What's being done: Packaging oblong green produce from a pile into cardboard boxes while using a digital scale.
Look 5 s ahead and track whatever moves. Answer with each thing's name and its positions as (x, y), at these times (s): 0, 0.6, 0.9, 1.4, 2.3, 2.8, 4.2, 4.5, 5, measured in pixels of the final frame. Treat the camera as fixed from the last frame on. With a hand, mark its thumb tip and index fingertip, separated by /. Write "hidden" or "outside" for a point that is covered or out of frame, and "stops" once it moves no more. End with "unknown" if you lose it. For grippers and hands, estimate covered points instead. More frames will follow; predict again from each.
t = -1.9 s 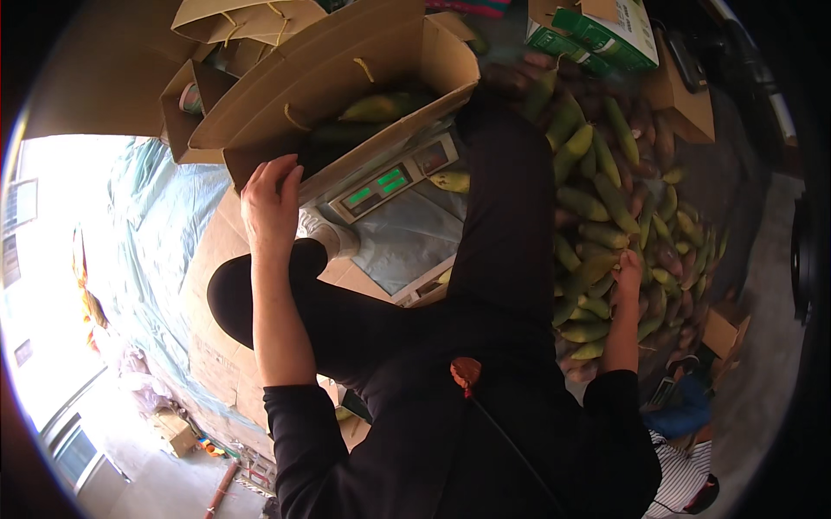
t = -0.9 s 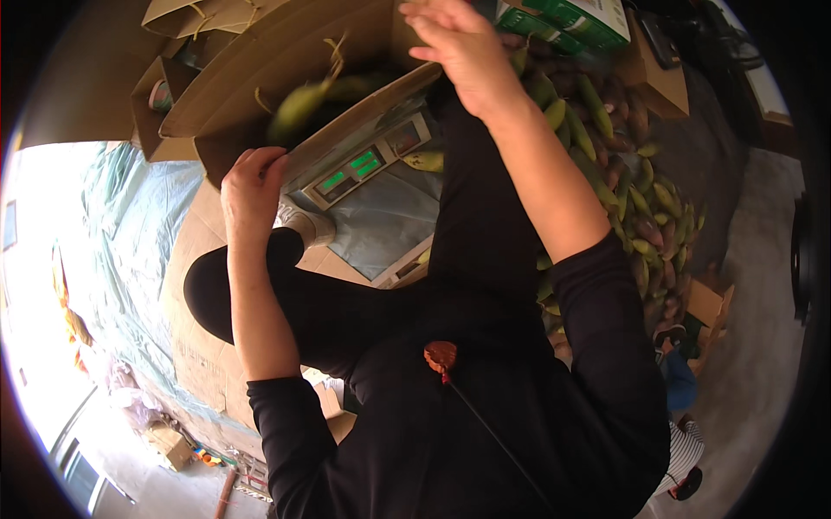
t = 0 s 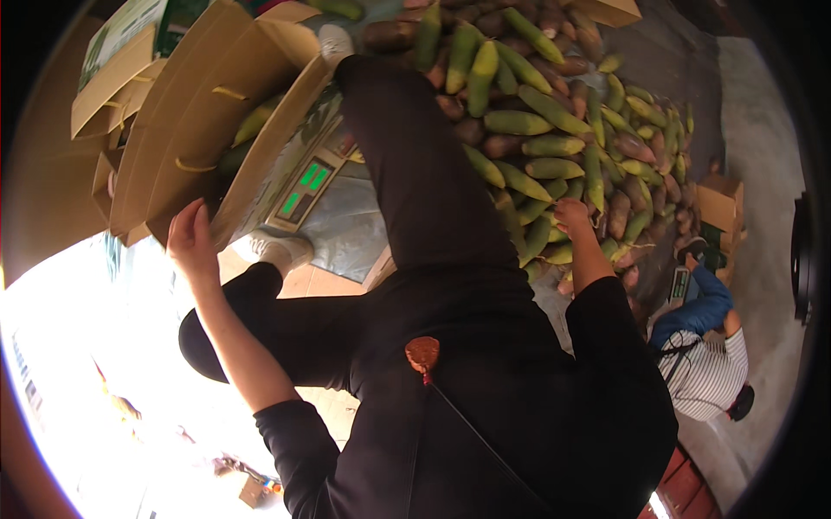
open cardboard box with tall flap and yellow handles: (234, 130) (234, 130) (234, 130) (234, 130) (234, 130) (234, 130) (239, 132) (228, 137) (180, 260)
green radish with thin root: (256, 121) (256, 121) (256, 121) (256, 121) (256, 121) (256, 121) (256, 121) (256, 121) (174, 243)
tapered green radish: (522, 182) (522, 182) (517, 177) (526, 138) (243, 160) (243, 160) (243, 160) (243, 160) (198, 272)
left hand: (200, 209)/(199, 201) (203, 208)/(203, 198) (204, 206)/(203, 197) (204, 211)/(201, 203) (201, 209)/(199, 202) (205, 206)/(203, 199) (184, 223)/(190, 245) (187, 233)/(185, 247) (199, 354)/(201, 351)
right hand: (558, 201)/(557, 197) (551, 189)/(549, 193) (540, 177)/(542, 179) (534, 128)/(549, 118) (395, 39)/(393, 29) (491, 112)/(490, 104) (312, 46)/(334, 34) (286, 39)/(304, 24) (151, 202)/(157, 181)

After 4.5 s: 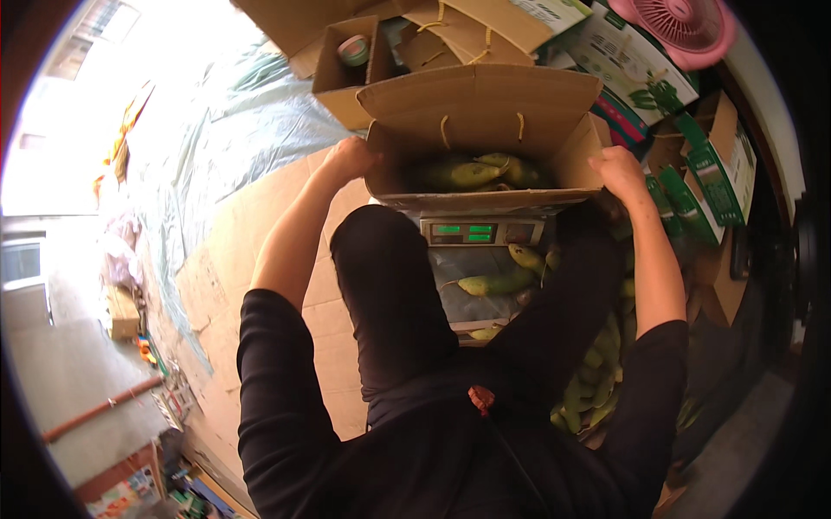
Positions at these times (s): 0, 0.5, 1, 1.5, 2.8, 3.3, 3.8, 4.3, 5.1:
open cardboard box with tall flap and yellow handles: (480, 149) (345, 166) (290, 336) (294, 342) hidden hidden hidden hidden hidden
green and white cardboard box with yellow handles: (717, 156) (717, 156) (717, 156) (717, 156) (717, 156) (717, 156) (725, 162) (720, 170) (720, 229)
green radish with thin root: (510, 169) (376, 156) hidden hidden hidden hidden hidden hidden hidden
tapered green radish: (461, 174) (342, 187) hidden hidden hidden hidden hidden hidden hidden
left hand: (383, 161)/(363, 164) (259, 231)/(259, 230) (244, 378)/(243, 381) (311, 348)/(306, 346) (338, 272)/(340, 263) (357, 210)/(362, 202) (488, 218)/(498, 208) (496, 218)/(505, 210) (459, 196)/(472, 184)
right hand: (590, 162)/(600, 163) (427, 124)/(443, 119) (332, 307)/(331, 296) (348, 233)/(350, 229) (638, 254)/(633, 254) (638, 213)/(638, 212) (695, 151)/(700, 141) (711, 181)/(709, 181) (755, 311)/(767, 308)

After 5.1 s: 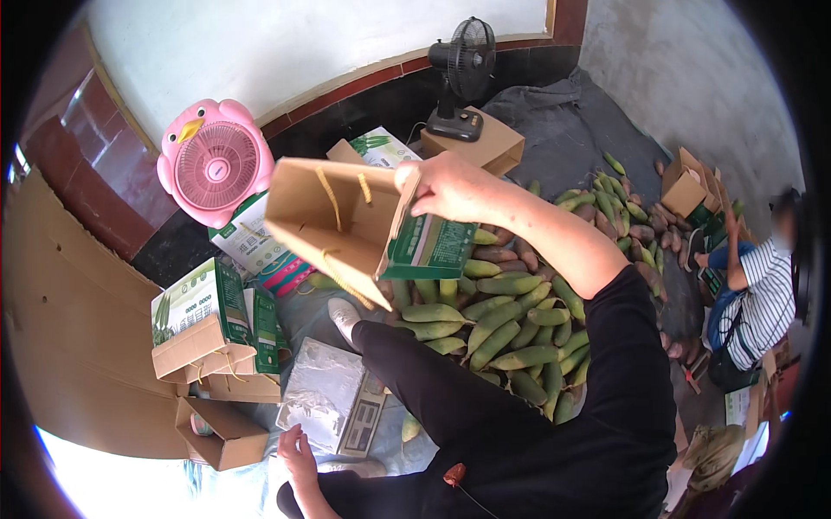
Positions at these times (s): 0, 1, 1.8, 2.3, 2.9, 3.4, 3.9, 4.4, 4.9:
green and white cardboard box with yellow handles: (370, 223) (268, 401) (244, 399) (305, 436) (288, 408) (306, 395) stops
long green radish: hidden hidden hidden hidden hidden hidden (535, 327) (524, 290) (287, 332)
left hand: (304, 438)/(299, 426) (276, 466)/(271, 460) (274, 474)/(270, 470) (249, 438)/(247, 437) (281, 450)/(272, 436) (306, 441)/(301, 430) (309, 443)/(307, 432) stops
right hand: (416, 209)/(413, 189) (355, 274)/(338, 259) (493, 369)/(488, 366) (480, 371)/(474, 371) (481, 376)/(475, 375) (490, 352)/(484, 347) (545, 319)/(539, 307) (527, 281)/(528, 262) (310, 319)/(304, 296)

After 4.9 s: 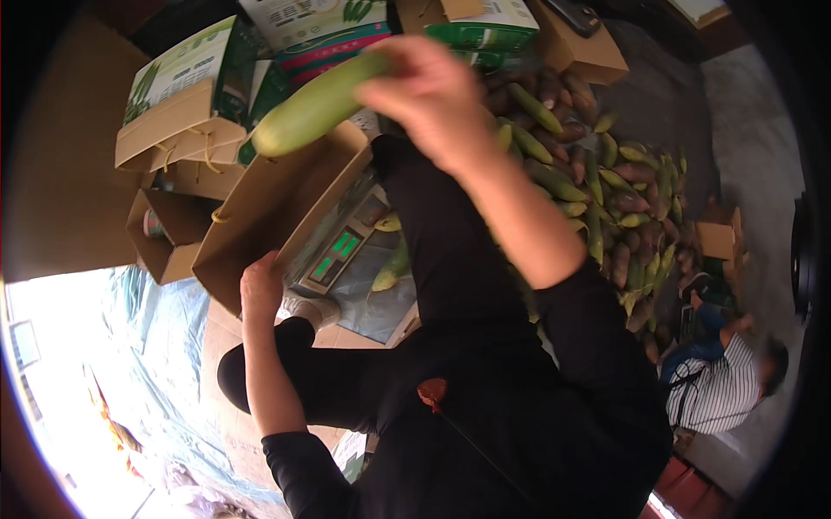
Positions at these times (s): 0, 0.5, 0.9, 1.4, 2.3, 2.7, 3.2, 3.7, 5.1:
long green radish: (318, 104) (296, 209) hidden hidden hidden hidden hidden hidden hidden
green radish with pale patch and root: (473, 163) (473, 163) (473, 163) (473, 163) (499, 148) (381, 78) (277, 228) (286, 215) (286, 215)
right hand: (366, 95)/(370, 61) (297, 194)/(290, 176) (495, 147)/(499, 139) (491, 195)/(498, 184) (494, 129)/(505, 118) (406, 54)/(415, 37) (262, 194)/(268, 183) (488, 160)/(490, 155) (504, 207)/(499, 216)

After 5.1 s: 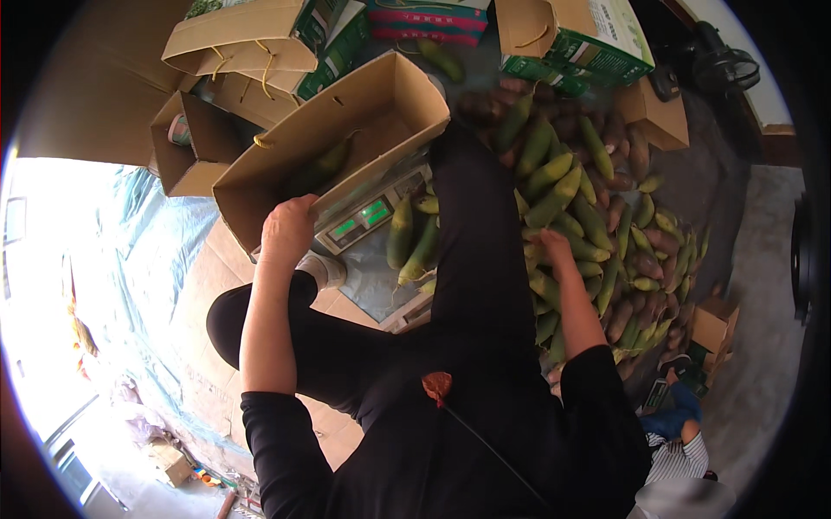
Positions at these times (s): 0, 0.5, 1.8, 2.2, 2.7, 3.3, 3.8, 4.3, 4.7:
green radish with thin root: (535, 243) (573, 173) (358, 151) (358, 151) (358, 151) (358, 151) hidden hidden hidden
large green radish with pale tip: (554, 197) (554, 197) (554, 197) (554, 197) (547, 202) (558, 80) (312, 97) (335, 117) (351, 131)
right hand: (541, 230)/(531, 236) (610, 162)/(594, 175) (564, 179)/(569, 176) (553, 200)/(571, 204) (544, 204)/(561, 207) (544, 105)/(571, 75) (350, 122)/(347, 70) (534, 156)/(541, 141) (567, 244)/(580, 233)

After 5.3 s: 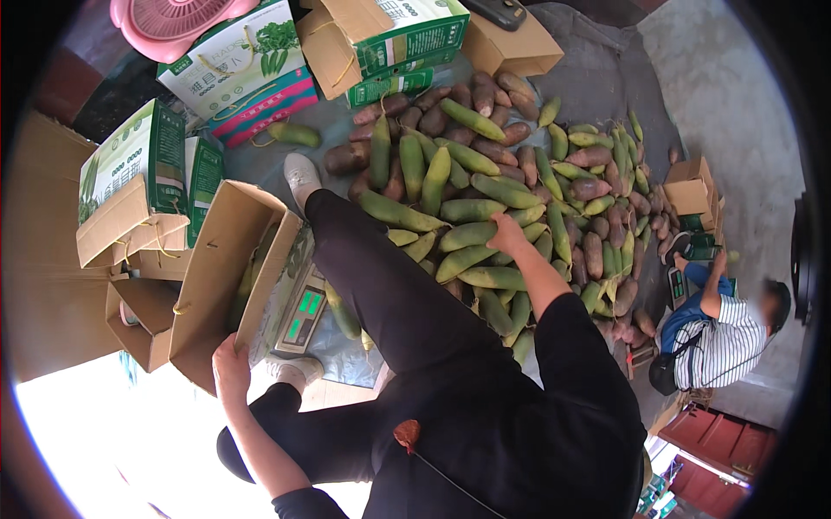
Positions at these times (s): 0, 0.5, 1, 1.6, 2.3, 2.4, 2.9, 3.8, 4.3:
thick green radish: (467, 236) (463, 244) (294, 224) hidden hidden hidden hidden hidden hidden
plump green radish with long root: (493, 278) (493, 278) (493, 278) (493, 278) (493, 278) (493, 278) (473, 283) (242, 243) (208, 297)
right hand: (489, 245)/(492, 221) (473, 246)/(481, 222) (410, 166)/(431, 98) (207, 338)/(177, 320) (479, 260)/(481, 243) (490, 275)/(491, 258) (495, 279)/(489, 263) (343, 198)/(342, 132) (241, 275)/(201, 244)

